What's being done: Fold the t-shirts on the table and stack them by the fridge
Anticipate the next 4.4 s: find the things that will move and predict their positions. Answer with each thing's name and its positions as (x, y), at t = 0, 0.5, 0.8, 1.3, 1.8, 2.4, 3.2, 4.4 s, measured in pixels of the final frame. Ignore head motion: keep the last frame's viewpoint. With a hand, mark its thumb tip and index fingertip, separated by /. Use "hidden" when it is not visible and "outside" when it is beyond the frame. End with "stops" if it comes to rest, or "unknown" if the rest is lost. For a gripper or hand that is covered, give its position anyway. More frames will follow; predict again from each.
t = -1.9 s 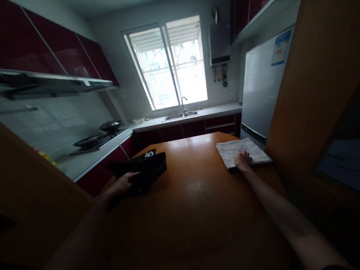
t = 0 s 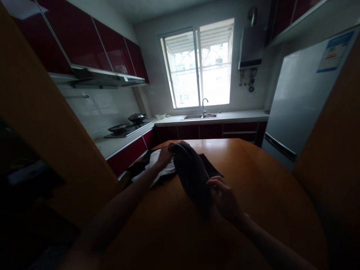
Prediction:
dark gray t-shirt with lettering: (194, 174) (166, 159) (158, 154) (156, 154) (156, 154) (158, 154) (200, 180) (209, 193)
right hand: (211, 188)/(206, 186) (214, 192)/(209, 190) (212, 197)/(208, 195) (219, 183)/(217, 176) (219, 185)/(221, 177) (219, 184)/(220, 177) (230, 182)/(226, 176) (214, 219)/(209, 205)

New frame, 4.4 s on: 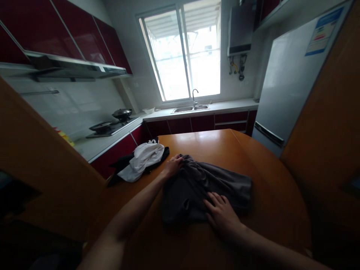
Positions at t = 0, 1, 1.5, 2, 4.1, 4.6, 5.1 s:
dark gray t-shirt with lettering: (201, 188) (198, 180) (202, 177) (197, 129) (209, 191) (207, 180) (208, 178)
left hand: (184, 163)/(184, 160) (181, 167)/(185, 158) (161, 194)/(170, 190) (171, 119)/(171, 119) (171, 156)/(172, 154) (183, 140)/(180, 142) (179, 141)/(176, 138)
right hand: (208, 212)/(202, 199) (200, 202)/(200, 184) (238, 185)/(234, 180) (223, 110)/(223, 112) (241, 155)/(238, 152) (229, 138)/(232, 138) (230, 135)/(232, 133)

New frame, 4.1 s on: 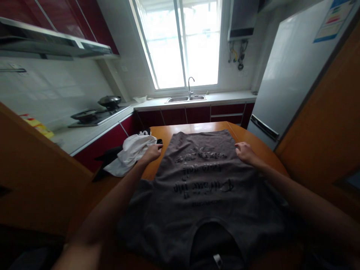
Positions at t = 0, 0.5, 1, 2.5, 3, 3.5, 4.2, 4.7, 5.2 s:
dark gray t-shirt with lettering: (204, 187) (202, 179) (202, 177) (204, 184) (204, 185) (204, 181) (203, 186) (206, 185) (207, 182)
left hand: (163, 150)/(164, 147) (177, 132)/(173, 135) (172, 134)/(169, 130) (122, 190)/(119, 190) (168, 178)/(169, 175) (173, 193)/(176, 181) (154, 242)/(162, 231) (173, 196)/(176, 196) (174, 184)/(174, 176)
right hand: (237, 150)/(235, 146) (225, 132)/(228, 132) (225, 129)/(228, 126) (290, 192)/(291, 192) (254, 187)/(250, 185) (251, 210)/(243, 195) (269, 238)/(260, 227) (243, 224)/(235, 220) (247, 196)/(240, 190)

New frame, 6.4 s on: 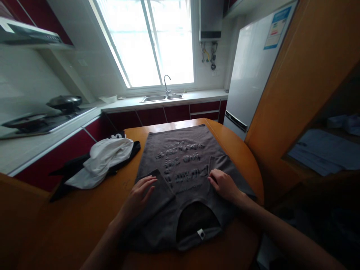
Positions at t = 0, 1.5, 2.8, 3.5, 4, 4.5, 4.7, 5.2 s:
dark gray t-shirt with lettering: (183, 176) (187, 178) (182, 163) (184, 164) (184, 165) (185, 195) (184, 187) (181, 174)
left hand: (154, 188)/(157, 181) (139, 244)/(149, 239) (146, 167)/(146, 171) (161, 180)/(164, 169) (131, 208)/(139, 199) (100, 248)/(108, 251) (108, 204)/(114, 205) (137, 164)/(136, 166)
right hand: (209, 179)/(210, 182) (244, 207)/(239, 208) (211, 150)/(211, 153) (207, 163)/(203, 156) (231, 174)/(226, 171) unknown

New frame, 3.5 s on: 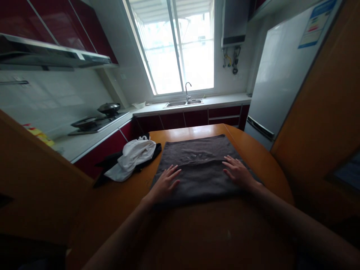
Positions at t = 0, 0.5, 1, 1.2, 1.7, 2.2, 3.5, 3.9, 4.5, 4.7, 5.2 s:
dark gray t-shirt with lettering: (201, 170) (201, 171) (201, 203) (201, 195) (198, 179) (197, 174) (183, 177) (174, 181) stops
left hand: (179, 182)/(182, 172) (152, 205)/(159, 197) (127, 236)/(132, 241) (135, 198)/(140, 200) (159, 165)/(158, 166) (159, 162)/(158, 164) (184, 148)/(187, 145) unknown
right hand: (226, 172)/(222, 164) (253, 188)/(247, 184) unknown

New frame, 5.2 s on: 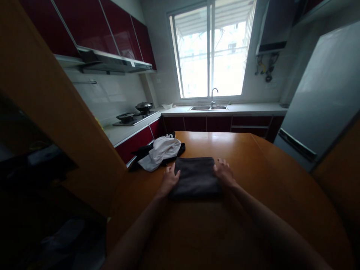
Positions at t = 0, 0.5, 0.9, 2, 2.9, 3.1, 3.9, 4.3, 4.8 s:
dark gray t-shirt with lettering: (196, 178) (221, 169) (275, 161) stops
white t-shirt: (161, 151) (161, 151) (161, 151) (177, 161) (206, 181) (204, 193) (205, 168) (210, 164) (205, 161)
left hand: (179, 170)/(176, 163) (203, 167)/(202, 164) (254, 158)/(250, 156) (197, 185)/(201, 180) (192, 172)/(196, 160) (189, 187)/(191, 181) (181, 138)/(179, 136) (191, 161)/(192, 158) (176, 153)/(176, 155)
right hand: (214, 165)/(216, 160) (241, 173)/(240, 167) (299, 167)/(296, 164) (213, 175)/(209, 173) (234, 181)/(234, 173) (244, 193)/(239, 191) (235, 132)/(235, 133) (232, 156)/(229, 154) (236, 149)/(238, 153)

